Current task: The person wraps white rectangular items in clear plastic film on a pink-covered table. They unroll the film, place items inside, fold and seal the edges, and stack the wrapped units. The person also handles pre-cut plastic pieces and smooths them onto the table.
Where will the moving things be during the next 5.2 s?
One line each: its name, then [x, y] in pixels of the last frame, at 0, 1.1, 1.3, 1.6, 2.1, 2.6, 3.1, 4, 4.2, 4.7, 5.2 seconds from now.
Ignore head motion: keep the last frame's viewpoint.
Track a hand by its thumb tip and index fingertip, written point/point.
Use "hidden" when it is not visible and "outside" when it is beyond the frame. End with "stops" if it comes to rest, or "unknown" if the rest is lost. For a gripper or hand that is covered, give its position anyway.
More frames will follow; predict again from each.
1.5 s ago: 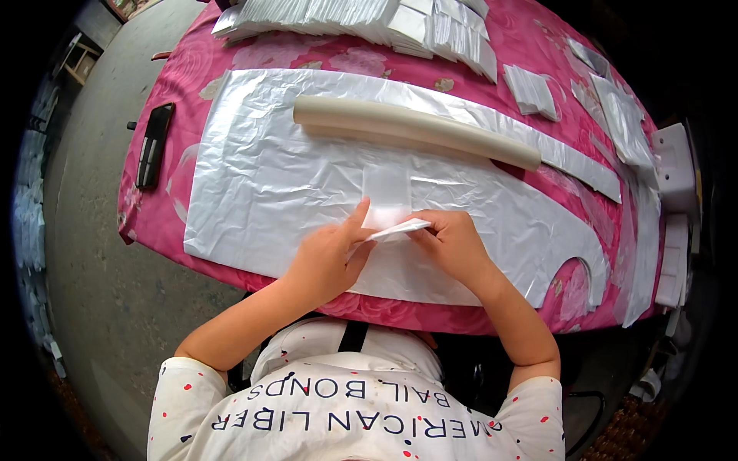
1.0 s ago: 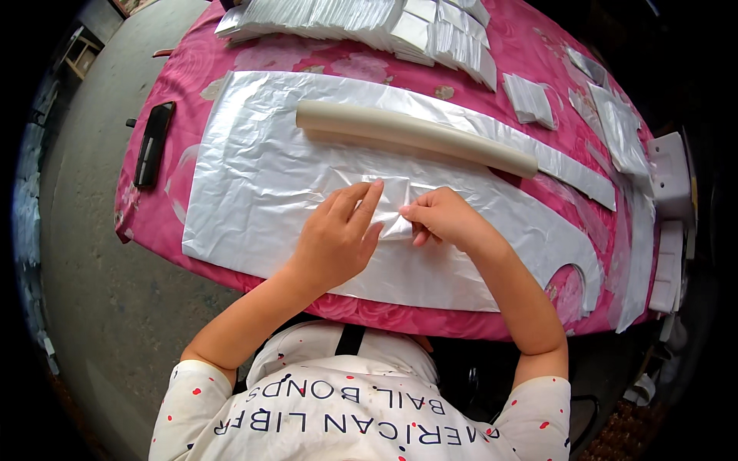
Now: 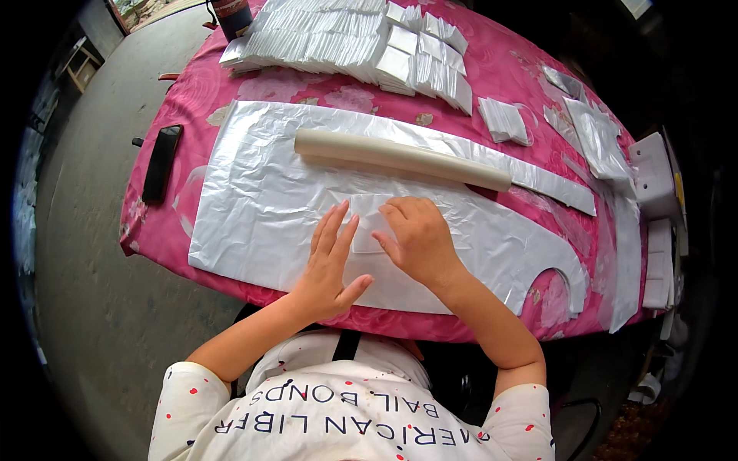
cream plastic tube: [406, 157] [406, 157] [406, 157] [406, 157] [407, 164] [397, 247] [432, 251] [447, 254] [450, 257] [434, 256] [439, 258]
folded white plastic apron: [371, 224] [400, 211] [514, 128] stops
thin white plastic apron: [352, 196] [352, 196] [352, 196] [352, 196] [352, 196] [352, 196] [437, 230] [466, 233] [447, 229] [360, 214] [366, 208]
left hand: [373, 282]/[359, 229] [260, 266]/[256, 233] [250, 236]/[235, 201] [244, 232]/[207, 197] [245, 228]/[208, 194] [392, 285]/[396, 223] [438, 288]/[451, 234] [462, 293]/[472, 257] [440, 270]/[442, 268] [250, 214]/[253, 216] [416, 257]/[431, 218]
right hand: [379, 237]/[387, 209] [424, 222]/[426, 216] [522, 136]/[518, 133] [528, 137]/[533, 134] [451, 201]/[449, 161] [430, 277]/[443, 243] [571, 275]/[575, 267] [535, 272]/[541, 265] [422, 320]/[432, 297] [412, 350]/[430, 344] [413, 350]/[426, 343]

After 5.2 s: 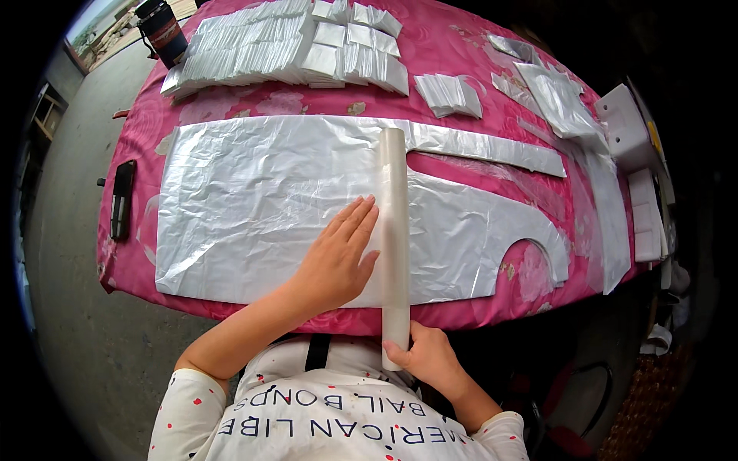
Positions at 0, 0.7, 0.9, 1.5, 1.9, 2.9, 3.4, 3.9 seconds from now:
cream plastic tube: [395, 247] [392, 245] [392, 245] [392, 245] [392, 245] [299, 244] [215, 243] [176, 229]
thin white plastic apron: [294, 207] [298, 205] [298, 204] [293, 207] [292, 196] [271, 200] [254, 212] [212, 207]
left hand: [365, 249]/[372, 207] [372, 247]/[375, 210] [373, 248]/[373, 210] [372, 250]/[373, 211] [384, 245]/[382, 210] [188, 253]/[177, 212] [155, 326]/[157, 295] [200, 327]/[166, 291]
right hand: [383, 345]/[399, 336] [405, 152]/[393, 171] [437, 136]/[425, 134] [490, 48]/[467, 31] [200, 209]/[206, 173] [258, 314]/[230, 269] [232, 252]/[210, 220] [159, 216]/[160, 167]

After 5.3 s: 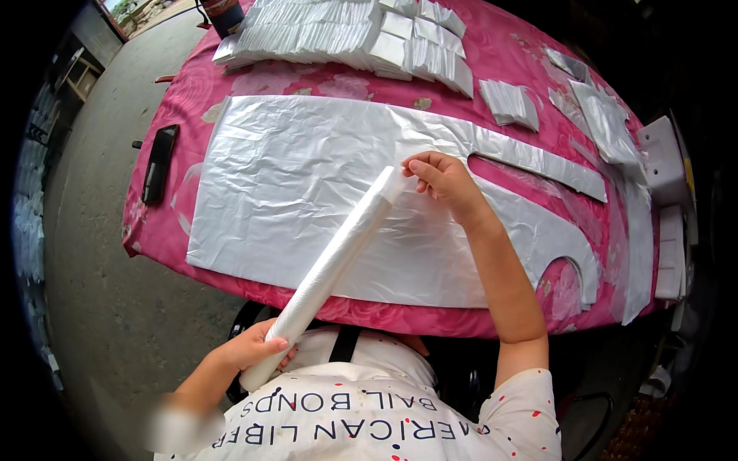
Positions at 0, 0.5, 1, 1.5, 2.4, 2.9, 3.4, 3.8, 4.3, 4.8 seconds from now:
cream plastic tube: [326, 272] [328, 272] [298, 335] [381, 240] [438, 213] [396, 261] [399, 136] [398, 144] stops
thin white plastic apron: [337, 256] [340, 252] [456, 203] [396, 205] [381, 216] [379, 225] [377, 226] [375, 245] [383, 234] [379, 205]
left hand: [289, 344]/[297, 333] [291, 344]/[299, 326] [247, 369]/[261, 359] [350, 274]/[370, 242] [367, 332]/[387, 294] [363, 320]/[391, 299] [359, 325]/[387, 310] [346, 328]/[374, 312] [357, 268]/[354, 210] [378, 281]/[374, 226]
right hand: [411, 164]/[404, 168] [403, 179]/[403, 185] [519, 150]/[517, 156] [439, 132]/[437, 137] [447, 236]/[446, 199] [417, 272]/[398, 246] [410, 154]/[396, 125] [397, 282]/[368, 259] [396, 241]/[389, 233] [391, 239]/[400, 220]

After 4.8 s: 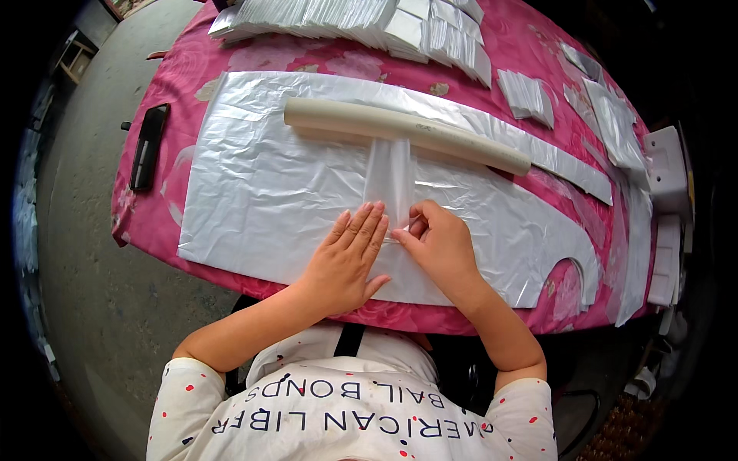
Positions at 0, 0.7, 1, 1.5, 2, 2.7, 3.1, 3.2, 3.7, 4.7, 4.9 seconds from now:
thin white plastic apron: [390, 196] [393, 195] [392, 218] [389, 223] [388, 212] [385, 223] [386, 214] [353, 223] [282, 323] [541, 100] [547, 105]
left hand: [385, 277]/[383, 219] [366, 240]/[386, 207] [367, 271]/[390, 248] [367, 253]/[368, 201] [370, 227]/[364, 173] [416, 262]/[394, 182] [333, 310]/[344, 287] [301, 322]/[311, 313] [292, 324]/[292, 315] [316, 290]/[328, 267] [326, 294]/[339, 273]
right hand: [400, 233]/[410, 213] [422, 216]/[402, 192] [412, 240]/[398, 228] [409, 245]/[405, 243] [405, 219]/[409, 236] [421, 243]/[431, 236] [361, 217]/[370, 169] [309, 241]/[320, 188] [306, 316]/[301, 306] [542, 120]/[546, 118] [561, 157]/[567, 153]

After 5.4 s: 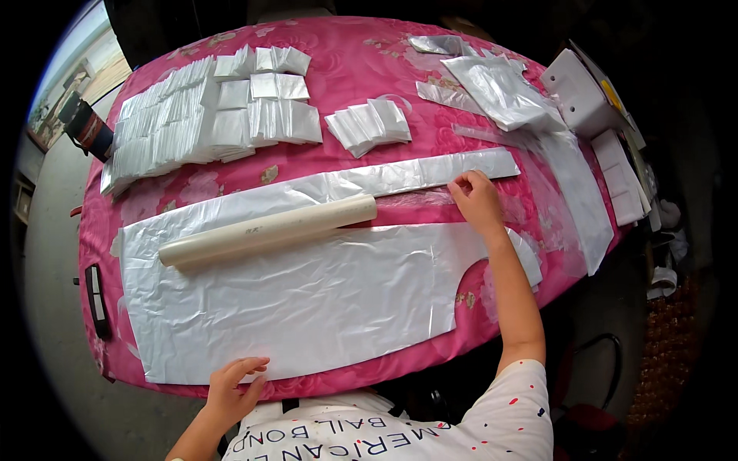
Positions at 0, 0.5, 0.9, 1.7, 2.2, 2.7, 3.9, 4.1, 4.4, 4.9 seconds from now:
cream plastic tube: [269, 230] [265, 232] [280, 300] [294, 296] [207, 298] stops
stack of flat white plastic aprons: [294, 282] [294, 282] [294, 282] [294, 282] [308, 271] [309, 276] [300, 277] [301, 273] [299, 273] [295, 275]
clear plastic strip: [421, 199] [421, 199] [421, 199] [421, 199] [421, 199] [421, 199] [438, 176] [433, 182] [427, 190] [420, 214]
left hand: [263, 379]/[264, 362] [266, 359]/[264, 336] [300, 338]/[274, 290] [312, 327]/[308, 296] [213, 337]/[220, 315] [211, 337]/[218, 315] [327, 332]/[335, 318] [317, 343]/[322, 327] [314, 351]/[318, 337] [295, 381]/[291, 364]
right hand: [452, 184]/[458, 183] [312, 238]/[298, 207] [323, 353]/[312, 313] [512, 183]/[515, 183] [502, 168]/[513, 167] [498, 162]/[508, 164] [405, 192]/[413, 169] [412, 194]/[419, 177] [430, 204]/[429, 183] [364, 328]/[366, 302]

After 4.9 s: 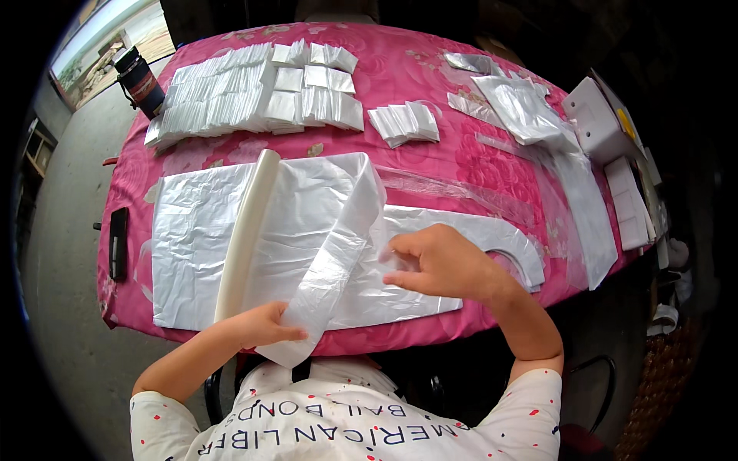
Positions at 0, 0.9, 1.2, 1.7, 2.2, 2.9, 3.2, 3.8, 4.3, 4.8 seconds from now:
stack of flat white plastic aprons: [323, 248] [344, 265] stops
clear plastic strip: [452, 190] [426, 186] [440, 172] [439, 166] [442, 173] [465, 161] [459, 165] [465, 163] [461, 167] [479, 165]
left hand: [310, 337]/[307, 324] [348, 187]/[354, 172] [364, 173]/[362, 161] [361, 171]/[357, 169] [362, 168]/[359, 162] [394, 211]/[394, 170] [396, 214]/[391, 169] [421, 214]/[418, 171] [420, 210]/[418, 166] [418, 209]/[418, 165]
right hand: [392, 282]/[396, 262] [488, 197]/[491, 195] [504, 187]/[499, 178] [510, 182]/[509, 179] [521, 185]/[519, 179] [412, 202]/[421, 169] [468, 187]/[483, 164] [431, 206]/[442, 172] [469, 187]/[481, 162] [539, 194]/[556, 184]

